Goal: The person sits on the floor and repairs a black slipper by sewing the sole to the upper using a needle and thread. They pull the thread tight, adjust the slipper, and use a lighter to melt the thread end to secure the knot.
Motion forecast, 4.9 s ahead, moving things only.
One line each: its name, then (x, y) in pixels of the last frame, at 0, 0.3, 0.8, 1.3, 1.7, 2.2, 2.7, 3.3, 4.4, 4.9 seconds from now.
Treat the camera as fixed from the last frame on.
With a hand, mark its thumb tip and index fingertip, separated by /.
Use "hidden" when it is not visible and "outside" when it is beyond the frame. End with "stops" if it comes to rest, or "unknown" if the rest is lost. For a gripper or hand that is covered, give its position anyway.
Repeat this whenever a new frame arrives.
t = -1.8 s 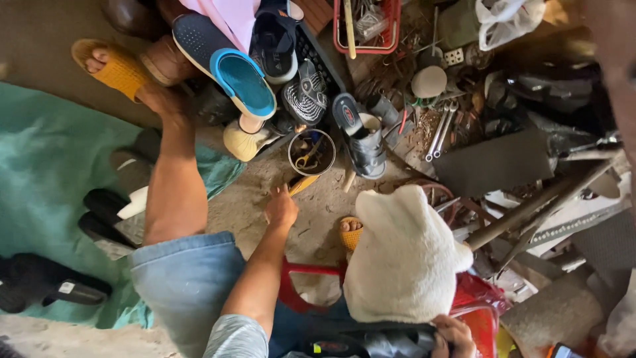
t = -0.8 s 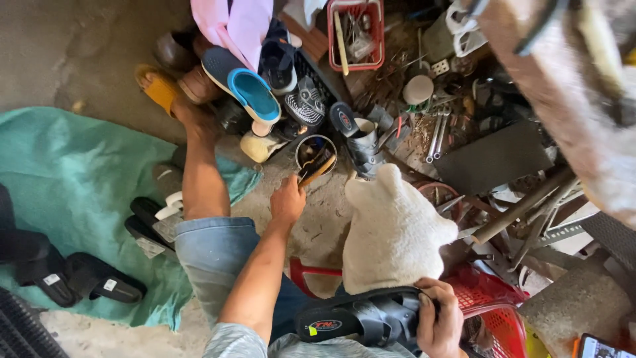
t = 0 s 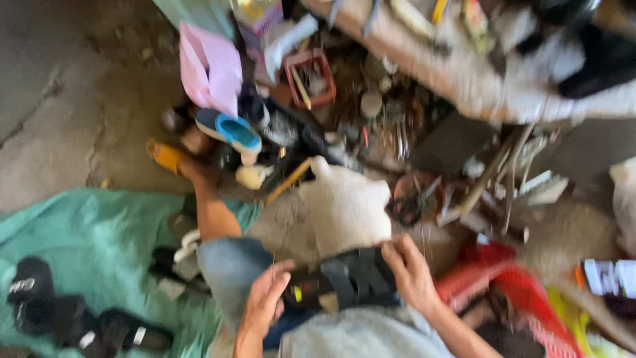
black slipper: (343, 280) (350, 270) (360, 252) (358, 254) (354, 251) (345, 243) (336, 242) (336, 245) (344, 240) (342, 238)
left hand: (285, 274)/(294, 266) (287, 259)/(278, 241) (392, 274)/(397, 260) (365, 258)/(370, 259) (341, 251)/(345, 254) (353, 242)/(359, 242) (355, 243)/(361, 241) (347, 247)/(353, 248) (368, 235)/(373, 236) (408, 243)/(412, 239)
right hand: (388, 250)/(385, 254) (400, 253)/(395, 249) (399, 275)/(397, 269) (398, 253)/(386, 248) (410, 245)/(416, 269) (363, 264)/(358, 240) (358, 247)/(366, 262) (365, 260)/(371, 259) (386, 255)/(393, 235) (385, 249)/(377, 241)

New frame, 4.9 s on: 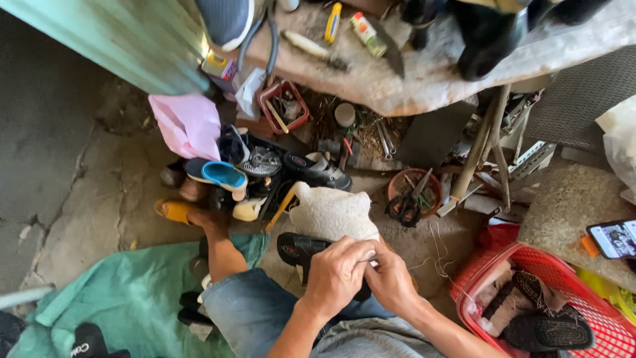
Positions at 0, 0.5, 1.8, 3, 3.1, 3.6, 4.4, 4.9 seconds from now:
black slipper: (313, 259) (357, 256) (333, 223) (313, 234) (314, 234) (314, 233) (320, 236) (293, 261)
lighter with orange button: (369, 34) (369, 34) (338, 261) hidden hidden hidden (302, 251) (250, 287)
left hand: (368, 252)/(372, 248) (345, 46)/(343, 80) (337, 265)/(347, 257) (331, 252)/(341, 271) (329, 251)/(341, 270) (331, 251)/(343, 269) (322, 250)/(311, 244) (275, 277)/(275, 283)
right hand: (363, 259)/(356, 252) (400, 260)/(392, 257) (379, 249)/(378, 250) (341, 270)/(339, 269) (341, 270)/(339, 268) (343, 269)/(343, 269) (367, 258)/(365, 262) (350, 259)/(338, 232)

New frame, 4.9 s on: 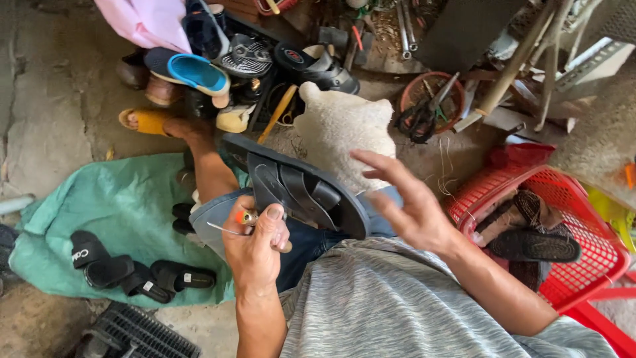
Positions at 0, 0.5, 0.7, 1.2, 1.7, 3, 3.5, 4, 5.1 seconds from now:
black slipper: (296, 187) (299, 189) (317, 176) (329, 151) (323, 147) (324, 148) (338, 155) (282, 123) (305, 182)
lighter with orange button: (245, 217) (249, 216) (270, 200) (333, 199) hidden (303, 199) (299, 214) (295, 228) (257, 221)
left hand: (275, 205)/(274, 211) (276, 205)/(276, 212) (296, 191)/(287, 185) (336, 200)/(345, 198) (330, 188)/(343, 196) (297, 188)/(314, 193) outside (323, 213)/(292, 182) (282, 206)/(282, 193)
right hand: (369, 190)/(356, 155) (347, 229)/(336, 185) (362, 200)/(354, 203) (358, 206)/(358, 182) (350, 217)/(358, 173) (356, 212)/(357, 189) (370, 189)/(366, 173) (316, 183)/(316, 155) (331, 187)/(322, 181)

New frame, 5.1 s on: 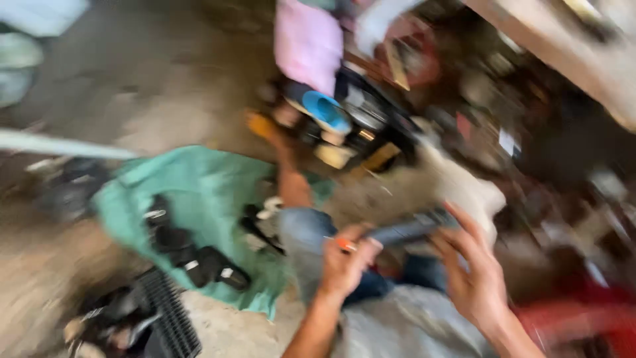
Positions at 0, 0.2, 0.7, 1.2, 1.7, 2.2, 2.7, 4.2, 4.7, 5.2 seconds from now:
black slipper: (407, 229) (407, 226) (436, 220) (450, 225) (459, 234) (462, 234) (439, 226) (394, 230) (408, 229) (409, 227)
lighter with orange button: (345, 245) (354, 239) (372, 223) (385, 227) (400, 232) (417, 238) (350, 222) (258, 283) (278, 299) (272, 287)
small metal blade: hidden hidden hidden hidden hidden hidden (333, 222) (236, 296) (252, 317) (247, 307)
left hand: (372, 240)/(374, 229) (382, 239)/(384, 224) (391, 219)/(386, 209) (409, 221)/(412, 239) (417, 223)/(418, 246) (409, 227)/(421, 243) (374, 225)/(368, 225) (291, 281)/(279, 272) (317, 297)/(296, 277) (304, 288)/(292, 277)
right hand: (439, 242)/(431, 234) (450, 233)/(445, 228) (446, 223)/(439, 224) (438, 234)/(431, 228) (439, 247)/(435, 241) (446, 252)/(441, 250) (530, 227)/(518, 224) (468, 254)/(449, 237) (479, 245)/(455, 234) (477, 254)/(455, 235)

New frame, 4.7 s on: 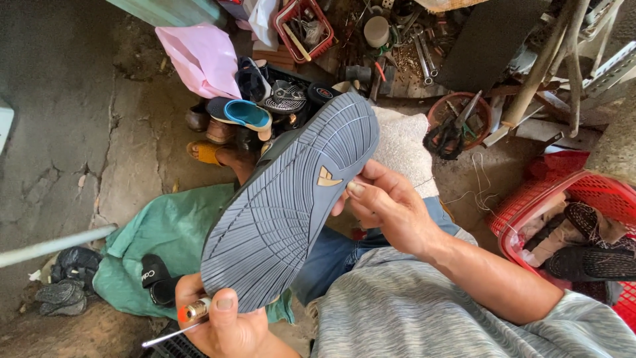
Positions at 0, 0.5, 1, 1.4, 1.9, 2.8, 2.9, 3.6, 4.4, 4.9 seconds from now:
lighter with orange button: (195, 310) (196, 302) (197, 310) (200, 313) (208, 307) (189, 318) (189, 317) (196, 301) (209, 290) (210, 305)
small metal blade: (169, 336) (174, 329) (177, 337) (179, 341) (192, 334) (165, 347) (166, 346) (172, 331) (186, 318) (191, 332)
left hand: (225, 294)/(219, 284) (222, 291)/(221, 284) (226, 297)/(221, 291) (229, 298)/(226, 296) (234, 292)/(235, 282) (216, 303)/(210, 281) (218, 301)/(211, 281) (221, 286)/(222, 263) (233, 278)/(234, 256) (233, 294)/(237, 276)
right hand: (352, 184)/(337, 184) (350, 194)/(337, 185) (349, 200)/(338, 189) (353, 197)/(349, 190) (352, 190)/(338, 185) (344, 206)/(331, 184) (346, 204)/(333, 182) (348, 189)/(337, 186) (348, 184)/(344, 190) (344, 200)/(331, 186)

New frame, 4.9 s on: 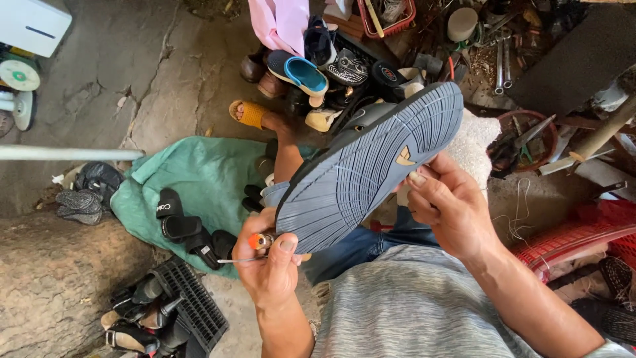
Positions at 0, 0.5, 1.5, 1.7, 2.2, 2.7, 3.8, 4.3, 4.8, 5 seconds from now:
black slipper: (368, 167) (364, 172) (366, 167) (376, 165) (397, 184) (406, 187) (448, 162) (451, 167) (451, 163) (457, 159)
lighter with orange button: (260, 242) (251, 244) (246, 240) (252, 249) (270, 254) (281, 257) (468, 39) outside hidden hidden
small metal blade: (238, 261) (234, 263) (232, 257) (236, 261) hidden hidden hidden hidden (333, 128) (401, 11)
left hand: (287, 237)/(288, 222) (280, 243)/(276, 232) (281, 235)/(274, 221) (286, 243)/(286, 226) (303, 237)/(300, 223) (313, 236)/(310, 223) outside (366, 115)/(366, 116) (334, 150)/(331, 136) (393, 61)/(390, 31)
right hand: (417, 177)/(402, 161) (410, 185)/(399, 172) (413, 180)/(402, 165) (442, 183)/(409, 171) (460, 175)/(418, 141) (452, 182)/(423, 156) (457, 165)/(451, 160) (462, 169)/(461, 166) stops

